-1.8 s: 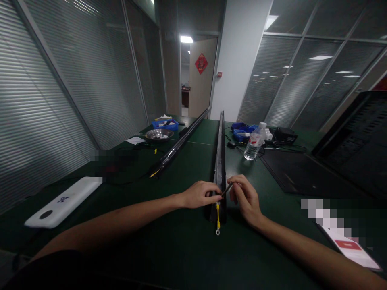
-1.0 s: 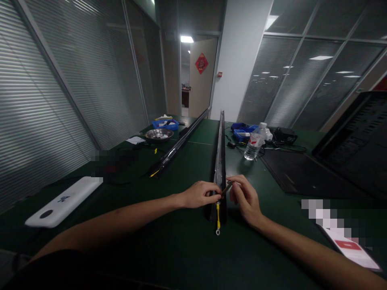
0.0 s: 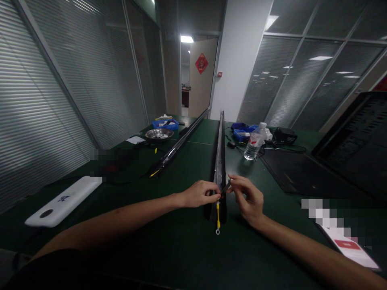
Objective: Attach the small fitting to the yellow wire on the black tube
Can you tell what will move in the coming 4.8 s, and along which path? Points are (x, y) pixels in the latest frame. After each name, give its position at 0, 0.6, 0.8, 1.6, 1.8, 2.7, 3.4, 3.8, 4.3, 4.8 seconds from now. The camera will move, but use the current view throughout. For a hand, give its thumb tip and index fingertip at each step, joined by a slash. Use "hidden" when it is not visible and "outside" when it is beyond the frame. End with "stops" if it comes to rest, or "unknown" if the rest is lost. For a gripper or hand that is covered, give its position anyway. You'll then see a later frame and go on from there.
right hand: (235, 187)/(231, 185) (232, 185)/(232, 183) (230, 185)/(232, 179) (231, 188)/(232, 177) (230, 188)/(232, 176) (230, 187)/(227, 179) (230, 186)/(226, 181) (229, 187)/(227, 179) (227, 188)/(226, 181) (227, 187)/(224, 185)

